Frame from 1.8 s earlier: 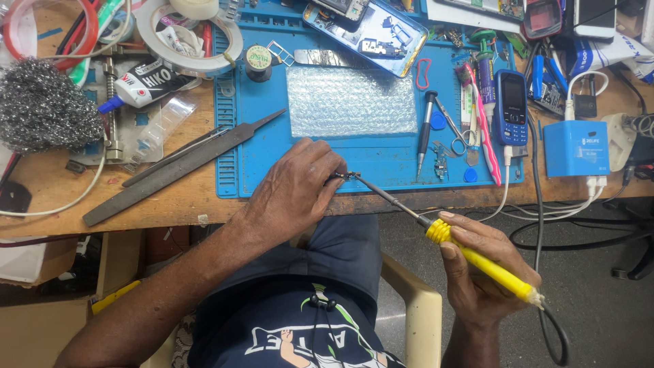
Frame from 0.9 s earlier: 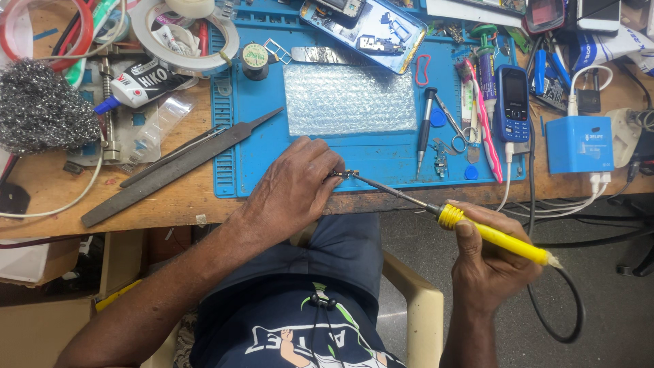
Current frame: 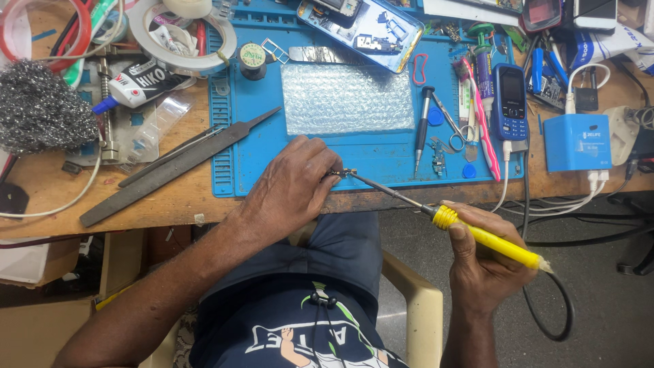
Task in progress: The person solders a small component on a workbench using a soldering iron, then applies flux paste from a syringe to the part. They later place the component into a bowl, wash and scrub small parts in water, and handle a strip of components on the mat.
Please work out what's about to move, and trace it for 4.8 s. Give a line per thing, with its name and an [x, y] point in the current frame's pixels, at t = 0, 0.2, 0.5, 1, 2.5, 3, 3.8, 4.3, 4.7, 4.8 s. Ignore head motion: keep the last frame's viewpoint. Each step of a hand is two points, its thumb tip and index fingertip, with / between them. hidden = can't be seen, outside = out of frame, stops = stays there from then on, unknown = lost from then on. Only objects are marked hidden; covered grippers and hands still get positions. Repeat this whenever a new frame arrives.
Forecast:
yellow soldering iron: [446, 218] [448, 227] [444, 234] [444, 247] [420, 241] [405, 285] [440, 341] [437, 337] [438, 345] [439, 346]
small circuit board: [343, 173] [343, 175] [339, 177] [337, 183] [324, 176] [317, 191] [326, 209] stops
left hand: [337, 182]/[334, 173] [336, 188]/[334, 179] [327, 195]/[325, 186] [325, 206]/[322, 197] [299, 188]/[296, 177] [278, 227]/[275, 216] [295, 275]/[292, 265] [299, 274]/[295, 264] [301, 282]/[297, 271] [302, 284]/[297, 272]
right hand: [454, 223]/[464, 215] [460, 234]/[470, 223] [454, 243]/[464, 234] [452, 255]/[465, 244] [428, 249]/[441, 239] [413, 294]/[426, 283] [454, 357]/[464, 347] [449, 354]/[464, 340] [451, 361]/[462, 350] [451, 363]/[463, 352]

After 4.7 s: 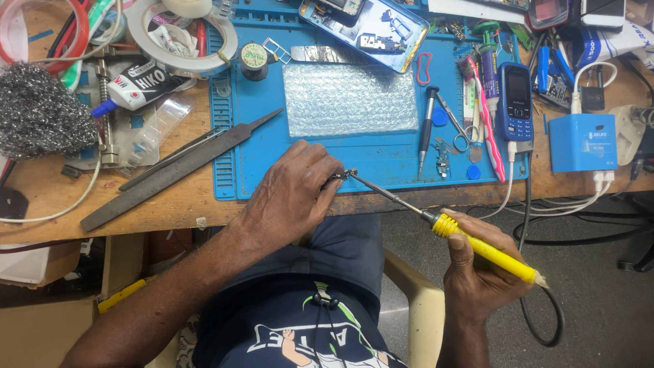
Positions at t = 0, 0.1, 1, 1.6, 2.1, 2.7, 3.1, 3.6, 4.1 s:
yellow soldering iron: [446, 226] [446, 227] [453, 210] [456, 210] [465, 238] [562, 293] [577, 312] [503, 307] [387, 298]
steel wool ball: [41, 111] [41, 111] [41, 111] [41, 111] [41, 111] [54, 147] [64, 172] [75, 200] [170, 253]
left hand: [339, 186]/[336, 177] [341, 187]/[337, 177] [342, 179]/[340, 172] [346, 179]/[342, 172] [331, 198]/[327, 189] [252, 209]/[260, 180] [241, 259]/[244, 233] [25, 282]/outside [114, 320]/[112, 305]
right hand: [455, 234]/[464, 228] [455, 235]/[464, 229] [462, 217]/[469, 209] [467, 214]/[473, 208] [479, 247]/[484, 240] [584, 323]/[574, 302] [595, 331]/[587, 316] [537, 249]/[534, 243] [400, 315]/[405, 303]

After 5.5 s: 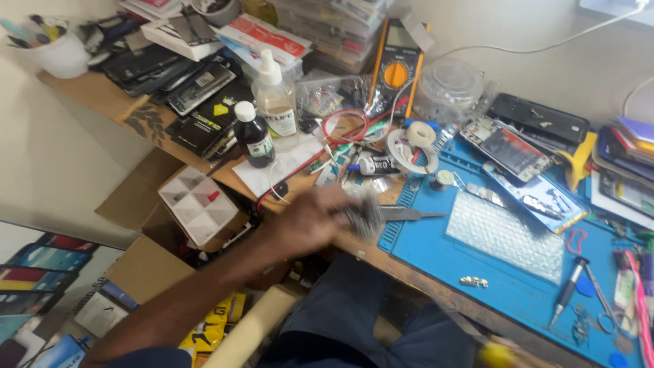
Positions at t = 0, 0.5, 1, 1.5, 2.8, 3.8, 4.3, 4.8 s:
yellow soldering iron: [496, 353] outside outside outside outside outside outside outside
small circuit board: [473, 281] [473, 281] [439, 293] [441, 298] [442, 299] [454, 305] [458, 311] [461, 316]
steel wool ball: [363, 216] [343, 171] stops
left hand: [344, 215]/[353, 195] [430, 283]/[441, 268] [452, 283]/[457, 275] [457, 291]/[458, 283] [455, 296]/[457, 288] [470, 307]/[471, 298] [470, 317]/[473, 307] [470, 323]/[470, 313]
right hand: [483, 313]/[491, 307] outside outside outside outside outside outside outside

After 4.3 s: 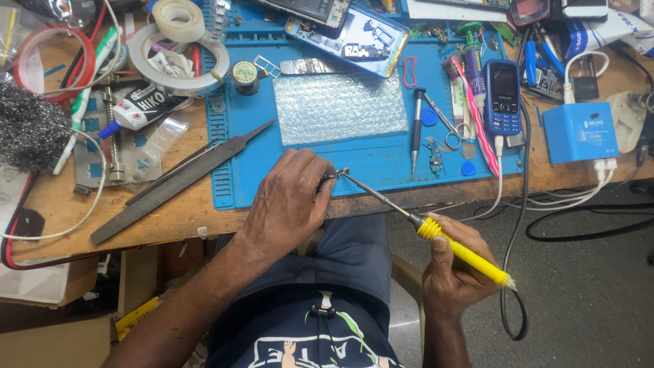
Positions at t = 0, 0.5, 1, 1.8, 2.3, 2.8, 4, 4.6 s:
yellow soldering iron: [429, 229] [432, 235] [463, 239] [539, 229] [575, 240] outside outside outside
small circuit board: [337, 173] [339, 178] [341, 184] [386, 194] stops
left hand: [331, 185]/[329, 174] [333, 190]/[329, 181] [333, 196]/[330, 186] [372, 208]/[372, 185] [289, 193]/[298, 171] [327, 209]/[326, 194] unknown
right hand: [437, 238]/[446, 229] [439, 246]/[448, 236] [482, 243]/[473, 240] [573, 230]/[552, 235] [613, 249]/[597, 239] outside outside outside

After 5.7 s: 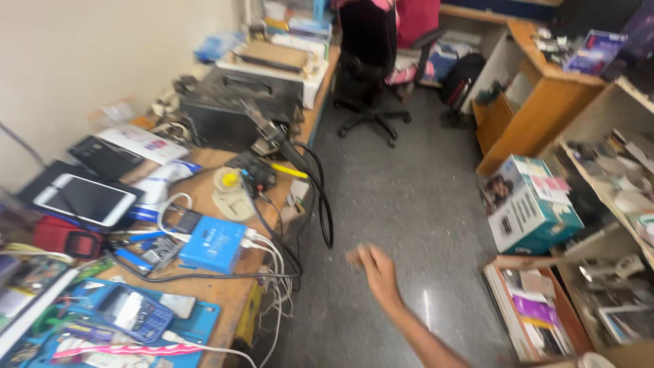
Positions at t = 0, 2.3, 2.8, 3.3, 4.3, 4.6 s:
right hand: [360, 247]/[353, 253] outside outside outside outside outside

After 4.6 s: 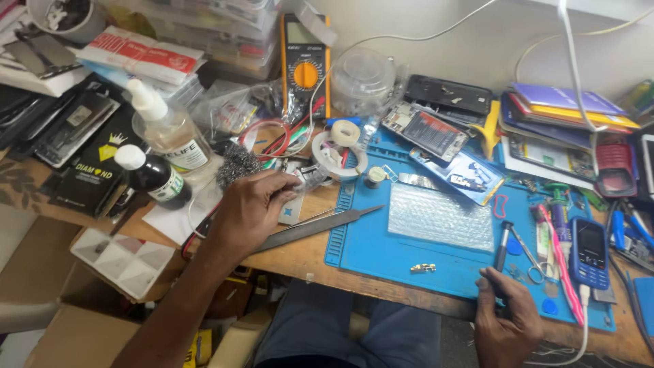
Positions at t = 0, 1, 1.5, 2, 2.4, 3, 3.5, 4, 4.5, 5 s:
blue keypad phone: [590, 254] [579, 248] [623, 254] [639, 270] [596, 227] [588, 205] [590, 217] stops
flux paste syringe with green plunger: [560, 220] [560, 220] [560, 220] [560, 220] [560, 220] [560, 220] [534, 298] [496, 287] stops
clear plastic strip of components: [307, 180] [319, 203] stops
left hand: [290, 197]/[295, 183] [304, 254]/[306, 224] [310, 252]/[311, 227] [306, 256]/[309, 228] [323, 265]/[325, 237] [376, 279]/[383, 260] [416, 272]/[415, 263] [417, 268]/[416, 259] stops
right hand: [483, 279]/[490, 272] [559, 266]/[601, 252] [614, 269]/[619, 254] [641, 291]/[636, 266] [598, 236]/[590, 223] [568, 224]/[582, 203] [512, 296]/[626, 311] [478, 288]/[551, 298] [477, 286]/[548, 296] [483, 289]/[555, 301]

